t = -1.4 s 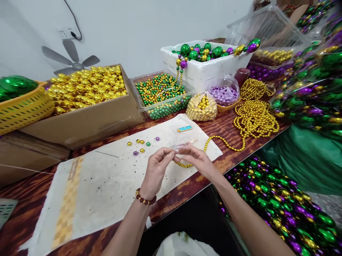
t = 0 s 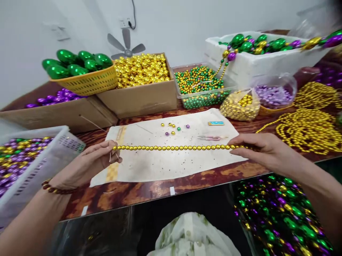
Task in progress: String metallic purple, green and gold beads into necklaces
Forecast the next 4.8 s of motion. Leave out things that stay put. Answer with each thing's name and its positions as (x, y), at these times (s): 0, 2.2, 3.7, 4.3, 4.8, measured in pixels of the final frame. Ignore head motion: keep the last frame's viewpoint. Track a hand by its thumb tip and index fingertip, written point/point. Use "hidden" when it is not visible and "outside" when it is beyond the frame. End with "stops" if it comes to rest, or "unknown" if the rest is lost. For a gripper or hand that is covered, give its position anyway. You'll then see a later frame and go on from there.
short gold bead strand: (174, 148) (117, 192) (112, 196) (120, 196) (126, 163)
long gold bead strand: (306, 132) (218, 135) (192, 167) (218, 134) (244, 125)
thin white thread: (96, 126) (140, 150) (140, 150) (140, 150) (172, 138)
right hand: (232, 151)/(228, 149) (170, 190)/(171, 189) (168, 194)/(168, 194) (172, 190)/(171, 192) (181, 174)/(180, 174)

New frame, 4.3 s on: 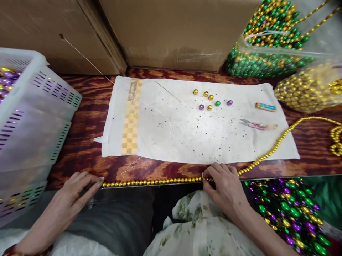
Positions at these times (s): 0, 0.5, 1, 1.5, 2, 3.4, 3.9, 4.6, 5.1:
short gold bead strand: (153, 182) (178, 153) (274, 129) (311, 144) (272, 142) hidden (145, 108) stops
long gold bead strand: (327, 132) outside outside outside outside stops
thin white thread: (166, 121) (223, 116) (304, 110) outside (149, 89) hidden hidden (175, 125) (230, 77)
right hand: (208, 178)/(207, 179) (231, 166)/(231, 168) (284, 155)/(277, 153) unknown

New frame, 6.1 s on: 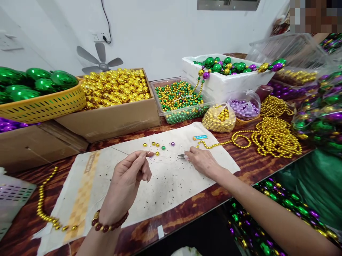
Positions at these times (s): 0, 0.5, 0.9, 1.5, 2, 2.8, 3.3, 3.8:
pink thread snips: (186, 156) (191, 160) (158, 192) (147, 204) (169, 185) (208, 161) stops
thin white thread: (152, 144) (136, 190) (130, 205) (132, 202) (147, 190) (169, 173) (178, 170) (211, 165)
left hand: (146, 156)/(152, 154) (133, 181)/(142, 179) (132, 198)/(136, 190) (130, 201)/(128, 182) (128, 198)/(122, 181) (163, 169)/(161, 158) (140, 182)/(140, 177) (128, 183)/(129, 184)
right hand: (189, 157)/(187, 157) (192, 161)/(190, 158) (160, 196)/(158, 197) (142, 202)/(143, 207) (170, 187)/(169, 183) (179, 173)/(176, 173) (186, 168)/(186, 171) (215, 153)/(217, 152)

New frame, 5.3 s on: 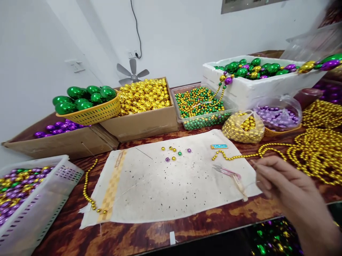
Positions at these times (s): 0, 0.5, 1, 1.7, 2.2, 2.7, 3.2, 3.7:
long metal needle: (144, 154) (144, 154) (147, 148) (152, 140) (161, 172) (158, 176) stops
thin white thread: (250, 182) (198, 184) (192, 174) (182, 162) (169, 150) (166, 156) (168, 156) (169, 156)
right hand: (258, 169)/(256, 165) (200, 181)/(201, 187) (194, 172)/(195, 178) (184, 159)/(186, 165) (175, 154)/(174, 157) (170, 157)/(168, 160) (172, 156)/(171, 160) (173, 156)/(171, 161)

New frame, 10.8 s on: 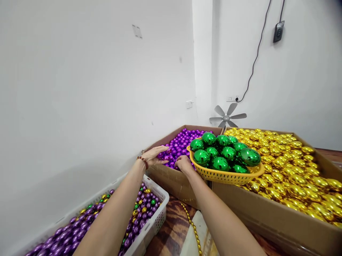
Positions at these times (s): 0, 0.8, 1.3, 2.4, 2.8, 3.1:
handful of large purple beads: hidden (220, 234) (249, 230) outside stops
left hand: (169, 147)/(170, 147) (220, 233)/(217, 224) (227, 224)/(229, 209) (307, 184)/(307, 174) (297, 177)/(297, 171) (313, 185)/(297, 170)

